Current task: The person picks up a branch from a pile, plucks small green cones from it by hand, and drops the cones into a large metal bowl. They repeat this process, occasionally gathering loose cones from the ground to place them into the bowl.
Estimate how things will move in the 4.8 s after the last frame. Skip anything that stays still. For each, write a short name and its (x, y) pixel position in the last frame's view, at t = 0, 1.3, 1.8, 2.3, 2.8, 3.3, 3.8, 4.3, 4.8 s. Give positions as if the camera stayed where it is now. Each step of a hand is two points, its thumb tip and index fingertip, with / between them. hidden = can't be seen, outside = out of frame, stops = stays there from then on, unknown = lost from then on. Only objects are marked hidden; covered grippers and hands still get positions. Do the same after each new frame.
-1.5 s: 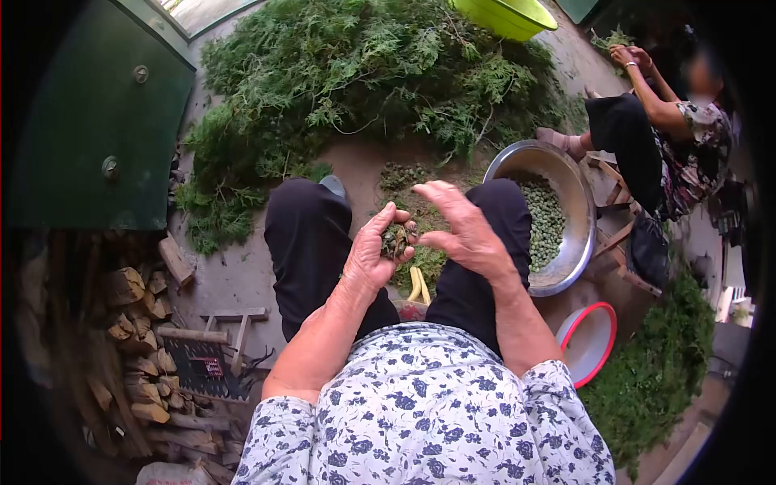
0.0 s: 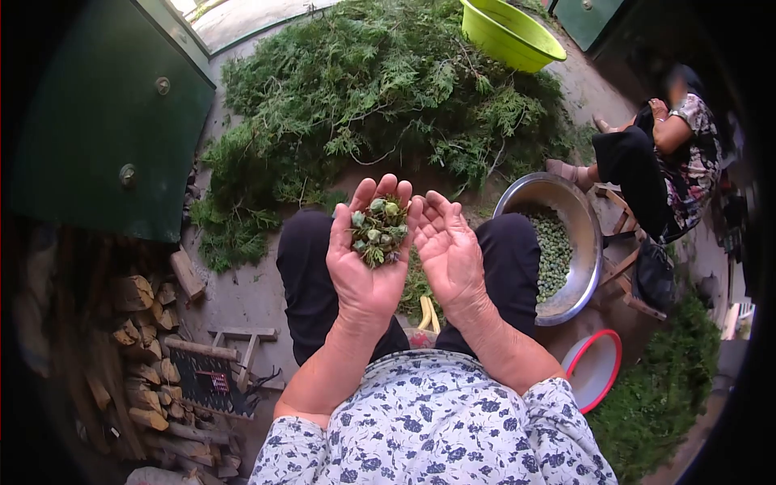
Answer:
handful of green cones and sprigs: (380, 230) (419, 240) (412, 240) (400, 249) (414, 274) (414, 272) (407, 274) (409, 277) (409, 270)
left hand: (341, 205)/(372, 183) (355, 220)/(383, 197) (383, 214)/(407, 199) (372, 223)/(398, 214) (383, 234)/(423, 235) (383, 235)/(430, 238) (375, 237)/(420, 238) (376, 240)/(416, 244) (374, 234)/(421, 235)
right hand: (456, 203)/(429, 197) (464, 212)/(425, 183) (427, 233)/(428, 195) (517, 219)/(528, 197) (421, 265)/(419, 224) (445, 218)/(439, 218) (427, 267)/(431, 248) (432, 255)/(425, 244) (563, 229)/(565, 211)

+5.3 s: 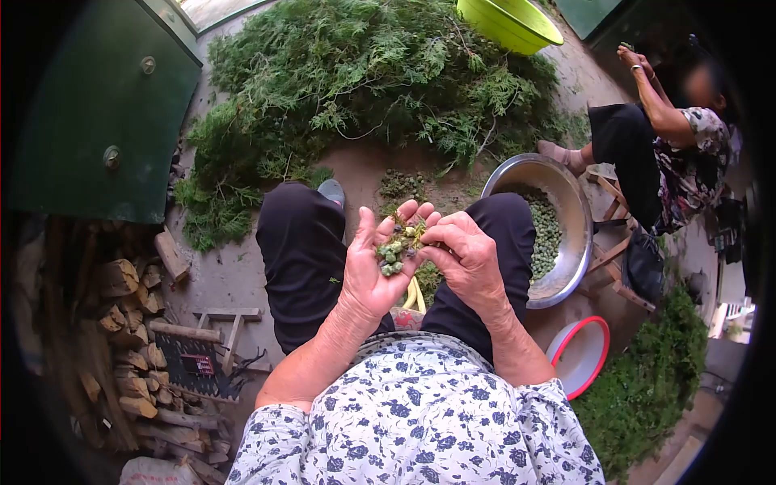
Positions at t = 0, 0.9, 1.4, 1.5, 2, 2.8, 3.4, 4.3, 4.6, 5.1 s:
left hand: (361, 207)/(414, 204) (364, 204)/(415, 204) (362, 203)/(421, 200) (367, 204)/(423, 203) (360, 202)/(415, 194) (365, 202)/(419, 194) (373, 203)/(432, 198) (400, 221)/(411, 224) (372, 204)/(419, 202) (361, 207)/(422, 201)
right hand: (428, 250)/(427, 238) (469, 226)/(472, 218) (429, 251)/(428, 235) (415, 255)/(410, 238) (405, 275)/(401, 257) (569, 223)/(576, 203) (400, 254)/(399, 233) (513, 218)/(517, 204) (515, 234)/(521, 213) (437, 244)/(440, 226)

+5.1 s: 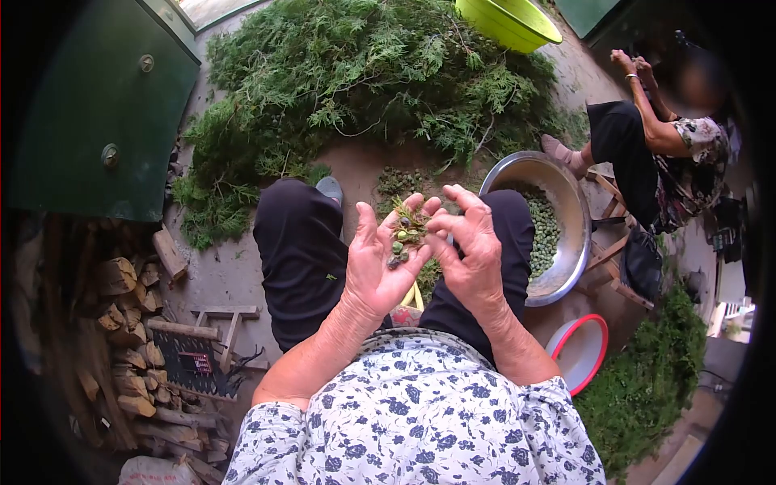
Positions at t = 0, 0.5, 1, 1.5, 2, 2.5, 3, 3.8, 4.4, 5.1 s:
handful of green cones and sprigs: (406, 234) (408, 238) (404, 243) (424, 238) (437, 256) (408, 249) (402, 228) (394, 217) (407, 221) (389, 231)
left hand: (358, 203)/(420, 197) (359, 205)/(422, 202) (358, 206)/(426, 205) (378, 203)/(439, 205) (442, 231)/(453, 237) (409, 221)/(421, 227) (353, 199)/(422, 193) (341, 198)/(407, 188) (365, 204)/(425, 196) (361, 208)/(402, 208)
right hand: (434, 240)/(438, 222) (443, 233)/(440, 217) (423, 250)/(419, 236) (457, 239)/(456, 227) (471, 238)/(471, 229) (572, 229)/(575, 216) (412, 259)/(411, 236) (400, 266)/(397, 254) (409, 248)/(414, 228) (570, 249)/(571, 240)

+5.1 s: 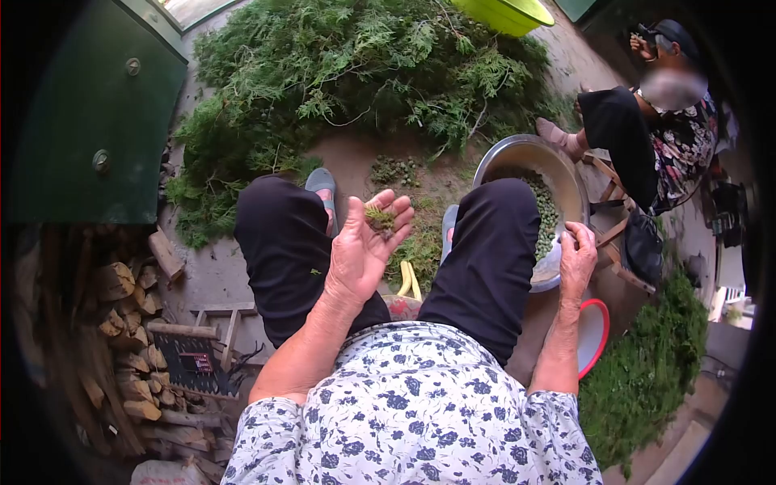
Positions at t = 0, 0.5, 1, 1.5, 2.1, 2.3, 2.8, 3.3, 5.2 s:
handful of green cones and sprigs: (394, 171) (394, 171) (394, 171) (394, 171) (393, 167) (389, 165) (381, 136) (350, 112) (231, 108)
left hand: (350, 197)/(392, 196) (349, 193)/(348, 189) (390, 195)/(378, 190) (383, 184)/(374, 151) (387, 179)/(390, 153) (391, 173)/(387, 151) (383, 147)/(381, 127) (336, 110)/(347, 105) (200, 103)/(219, 95)
right hand: (569, 233)/(569, 223) (520, 154)/(519, 140) (421, 185)/(424, 178) (413, 184)/(419, 155) (394, 175)/(395, 154) (395, 171)/(392, 154) (392, 141)/(386, 123) (346, 127)/(345, 101) (357, 189)/(355, 185)

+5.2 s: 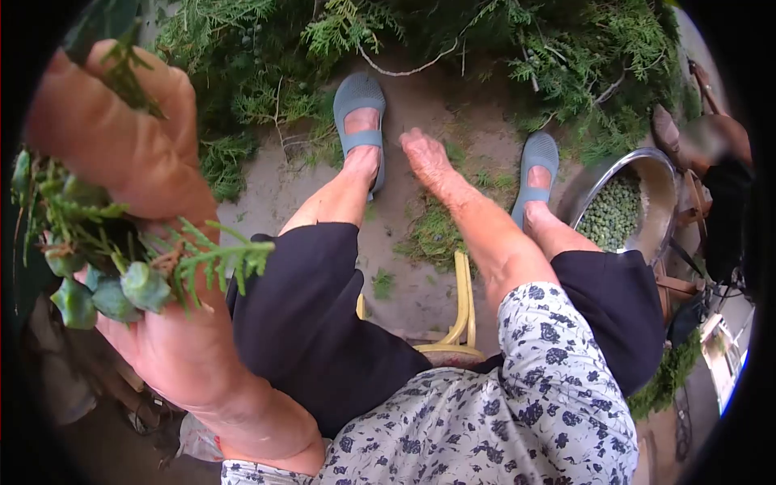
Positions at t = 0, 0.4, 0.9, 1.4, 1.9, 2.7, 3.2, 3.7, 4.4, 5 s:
handful of green cones and sprigs: (103, 249) (87, 230) (105, 288) (111, 284) (132, 297) hidden hidden hidden hidden hidden
left hand: (74, 407)/(71, 379) (58, 249)/(89, 120) (79, 260)/(63, 217) (76, 270)/(63, 229) (47, 255)/(34, 210) unknown
right hand: (411, 149)/(408, 142) (417, 188)/(416, 177) (351, 282)/(347, 279) (377, 255)/(374, 252) (528, 175)/(517, 162) unknown

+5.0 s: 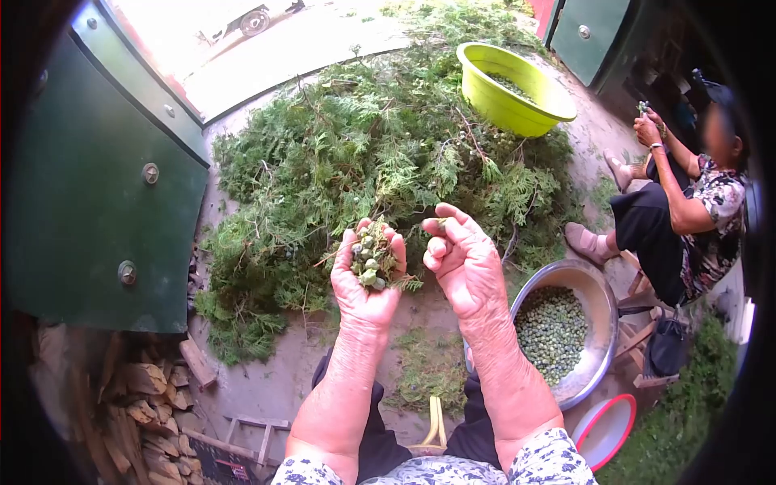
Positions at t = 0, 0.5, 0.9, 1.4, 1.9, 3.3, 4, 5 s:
handful of green cones and sprigs: (373, 256) (402, 264) (406, 266) (396, 268) (405, 275) (412, 278) (410, 278) (406, 274)
left hand: (347, 233)/(361, 223) (378, 236)/(396, 229) (381, 236)/(399, 229) (373, 236)/(392, 231) (386, 239)/(404, 235) (395, 242)/(412, 233) (396, 240)/(411, 237) (387, 237)/(405, 240)
right hand: (458, 218)/(441, 211) (432, 223)/(427, 216) (440, 224)/(435, 221) (447, 214)/(442, 214) (417, 234)/(414, 239) (420, 238)/(420, 242) (450, 221)/(439, 218) (420, 248)/(418, 242)

